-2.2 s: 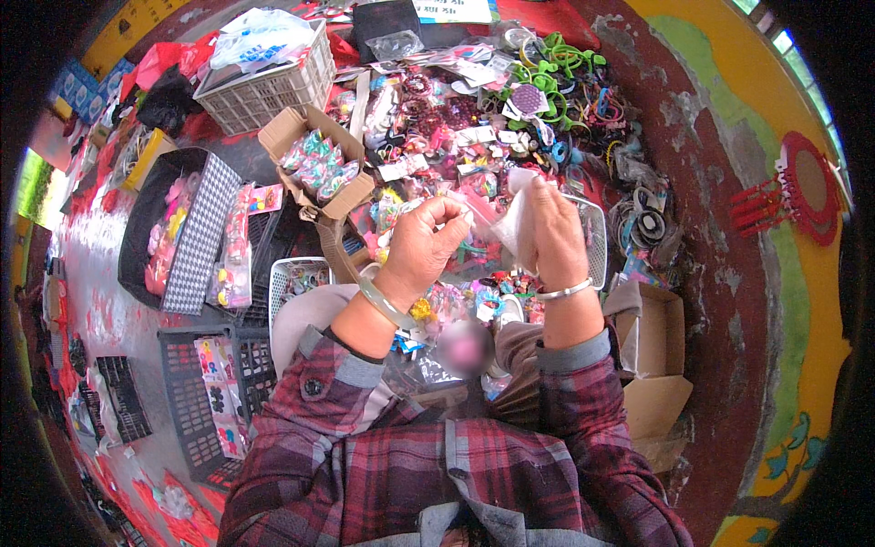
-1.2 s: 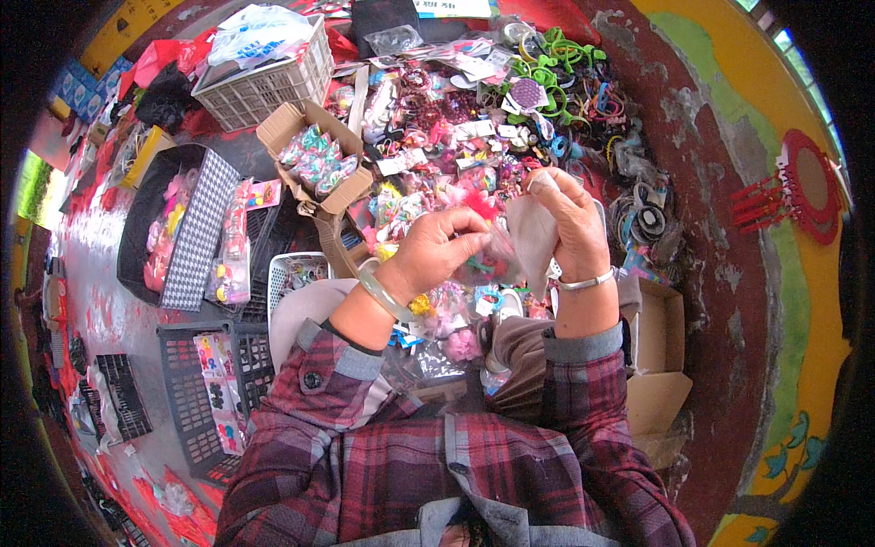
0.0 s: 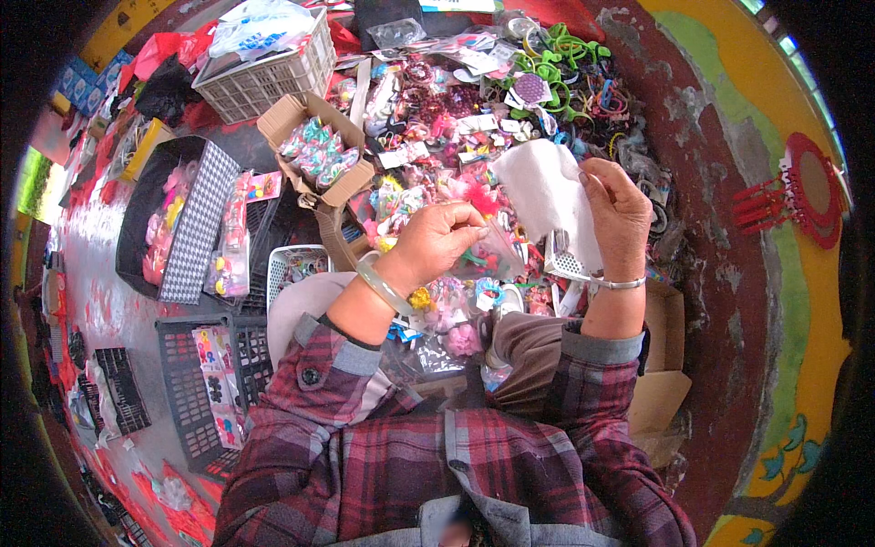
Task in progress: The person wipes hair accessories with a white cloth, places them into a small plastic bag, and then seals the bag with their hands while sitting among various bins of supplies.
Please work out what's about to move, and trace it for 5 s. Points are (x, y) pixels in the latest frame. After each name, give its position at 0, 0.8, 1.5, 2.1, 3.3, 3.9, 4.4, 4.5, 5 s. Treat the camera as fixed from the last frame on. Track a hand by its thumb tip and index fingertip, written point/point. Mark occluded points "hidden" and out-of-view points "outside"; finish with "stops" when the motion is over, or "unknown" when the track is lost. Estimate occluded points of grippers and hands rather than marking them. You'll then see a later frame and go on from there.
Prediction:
clear zip bag of colorful hair clips: (489, 260) (480, 259) (471, 258) (451, 209) (493, 224) (474, 205) (419, 154) (416, 153) (474, 201)
white wiping cloth: (550, 198) (477, 231) (479, 223) (501, 202) (558, 223) (572, 176) (438, 187) (432, 182) (516, 163)
left hand: (480, 231)/(479, 233) (478, 213)/(489, 210) (464, 208)/(467, 203) (426, 177)/(431, 176) (462, 239)/(495, 204) (442, 182)/(472, 193) (396, 159)/(439, 154) (395, 159)/(438, 154) (456, 185)/(476, 180)
right hand: (585, 182)/(585, 169) (498, 219)/(501, 187) (498, 225)/(500, 214) (523, 207)/(524, 189) (584, 186)/(553, 165) (598, 178)/(587, 148) (442, 262)/(417, 222) (430, 264)/(408, 221) (522, 170)/(508, 152)

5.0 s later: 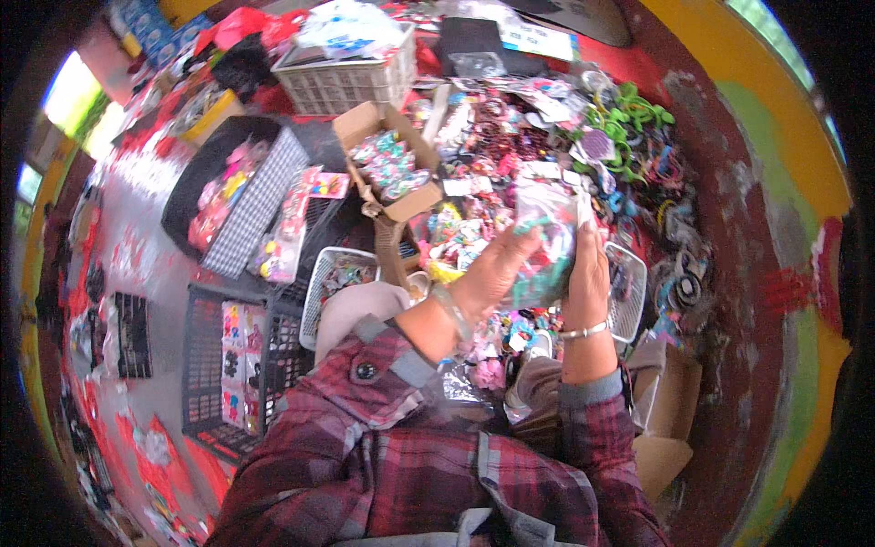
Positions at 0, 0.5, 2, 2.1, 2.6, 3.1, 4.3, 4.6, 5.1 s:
clear zip bag of colorful hair clips: (541, 246) (526, 238) (512, 223) (508, 214) (493, 206) (517, 210) (504, 295) (521, 281) (526, 258)
white wiping cloth: (582, 219) (566, 203) (545, 234) (531, 232) (493, 254) (508, 255) (526, 239) (549, 224) (543, 225)
left hand: (532, 229)/(547, 228) (494, 207)/(509, 218) (484, 206)/(490, 198) (480, 208)/(478, 193) (460, 200)/(505, 202) (468, 219)/(517, 207) (515, 241)/(535, 232) (514, 222)/(549, 237) (509, 208)/(534, 215)
right hand: (587, 226)/(577, 206) (579, 224)/(546, 211) (547, 238)/(540, 216) (536, 244)/(542, 215) (508, 269)/(511, 231) (493, 285)/(497, 233) (537, 240)/(547, 201) (577, 219)/(561, 202) (559, 232)/(548, 221)

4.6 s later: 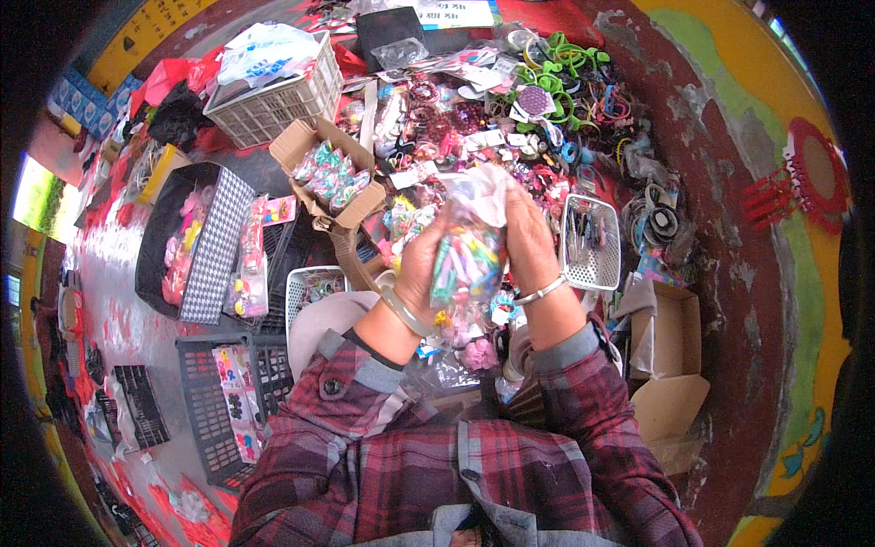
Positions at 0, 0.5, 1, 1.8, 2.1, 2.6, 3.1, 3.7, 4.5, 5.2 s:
clear zip bag of colorful hair clips: (466, 260) (469, 234) (458, 220) (424, 217) (437, 210) (466, 232) (473, 270) (475, 279) (474, 292) (479, 294)
white wiping cloth: (481, 194) (479, 197) (517, 199) (454, 206) (518, 187) (504, 205) (506, 223) (504, 241) (515, 232) (539, 237)
left hand: (442, 203)/(484, 207) (435, 190)/(467, 189) (420, 187)/(456, 182) (397, 188)/(432, 174) (398, 184)/(432, 171) (475, 235)/(478, 196) (493, 266)/(505, 236) (496, 270)/(509, 237) (499, 273)/(517, 250) (486, 273)/(506, 251)
right hand: (508, 182)/(491, 168) (496, 199)/(484, 191) (542, 182)/(519, 174) (469, 223)/(465, 189) (552, 177)/(521, 157) (520, 197)/(529, 155) (527, 196)/(509, 180) (506, 229)/(511, 219) (531, 199)/(507, 196) (557, 203)/(570, 213)

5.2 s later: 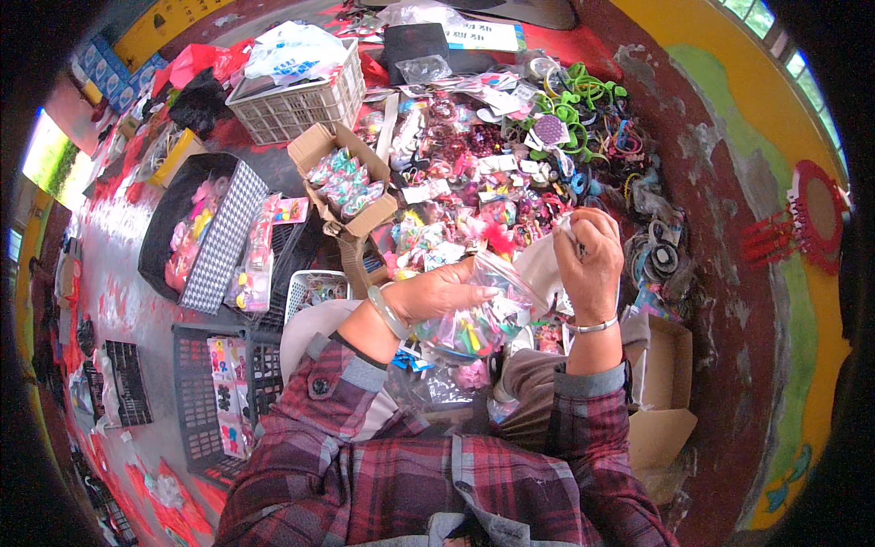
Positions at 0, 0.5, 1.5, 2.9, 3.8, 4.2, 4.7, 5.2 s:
clear zip bag of colorful hair clips: (481, 312) (480, 314) (461, 312) (465, 317) (465, 283) (465, 274) (437, 246) (448, 244)
white wiping cloth: (544, 263) (533, 251) (489, 261) (504, 273) (516, 253) (528, 265) (591, 244) (472, 207)
left hand: (490, 292)/(511, 273) (493, 289)/(514, 279) (485, 275)/(504, 261) (491, 269)/(506, 264) (464, 241)/(482, 238) (455, 231)/(474, 228) (399, 194)/(431, 190) (421, 199)/(452, 193)
right hand: (564, 231)/(575, 241) (556, 225)/(565, 227) (530, 246)/(516, 246) (509, 264)/(504, 253) (528, 257)/(528, 240) (533, 254)/(532, 237) (606, 227)/(600, 213) (474, 257)/(471, 219)

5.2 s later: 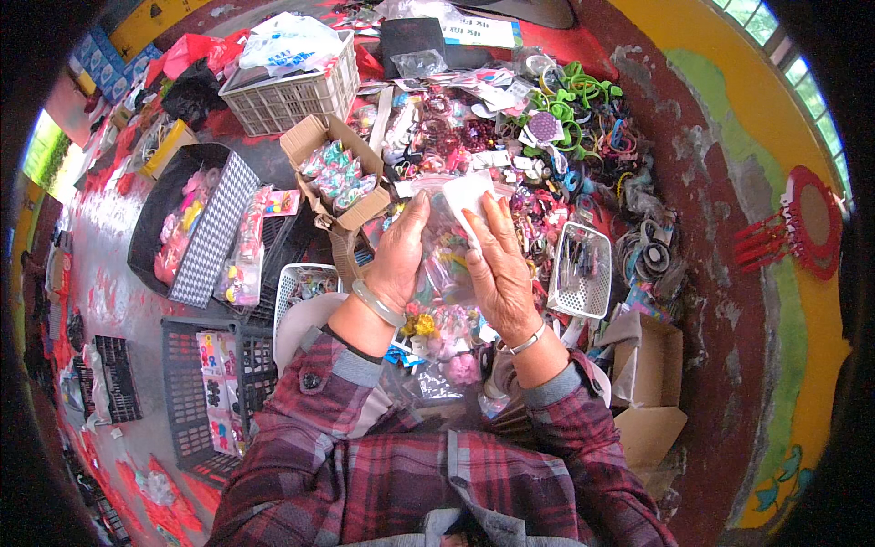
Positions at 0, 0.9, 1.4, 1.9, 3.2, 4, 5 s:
clear zip bag of colorful hair clips: (443, 239) (461, 238) (437, 227) (434, 198) (452, 228) (499, 204) (441, 215)
white wiping cloth: (469, 202) (542, 219) (465, 195) (439, 230) (483, 214) (494, 252) (462, 212)
right hand: (470, 252)/(467, 215) (575, 206)/(553, 183) (476, 242)/(466, 210) (422, 289)/(411, 246) (491, 231)/(485, 214) (507, 228)/(514, 201) (486, 261)/(475, 216)

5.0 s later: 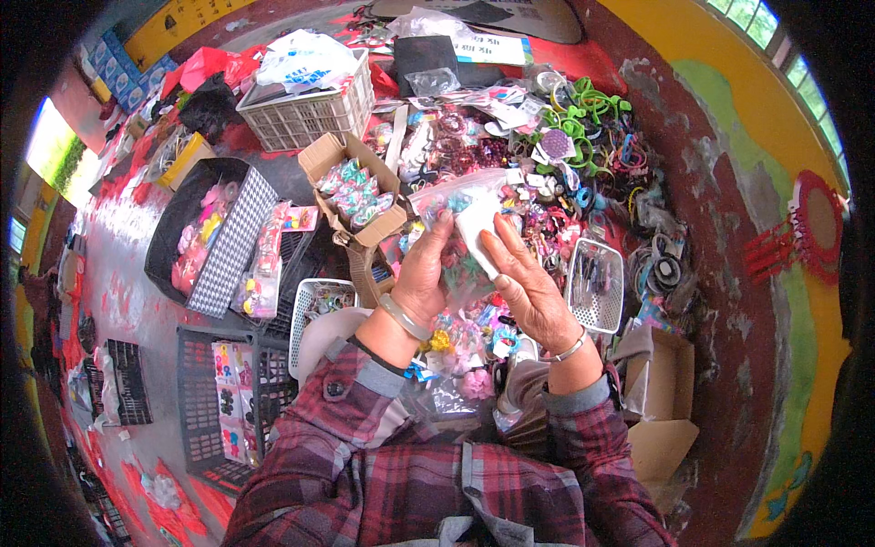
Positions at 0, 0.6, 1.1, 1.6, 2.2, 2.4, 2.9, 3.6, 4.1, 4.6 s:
clear zip bag of colorful hair clips: (458, 232) (473, 254) (485, 280) (494, 272) (498, 293) (493, 263) (449, 223) (476, 243) (447, 216) (425, 206)
white wiping cloth: (479, 230) (501, 231) (494, 230) (560, 247) (506, 237) (552, 217) (463, 249) (519, 251) (476, 242) (469, 291)
left hand: (443, 212)/(470, 210) (465, 224)/(479, 220) (500, 264)/(507, 234) (493, 260)/(500, 241) (500, 269)/(511, 250) (478, 234)/(501, 237) (439, 223)/(465, 222) (446, 217)/(477, 216) (426, 220)/(457, 225) (388, 202)/(421, 193)
right hand: (502, 278)/(491, 234) (509, 263)/(508, 224) (503, 253)/(504, 217) (577, 224)/(555, 222) (529, 229)/(522, 220) (564, 219)/(552, 203) (449, 285)/(447, 250) (525, 236)/(523, 210) (450, 284)/(442, 248) (497, 267)/(487, 244)

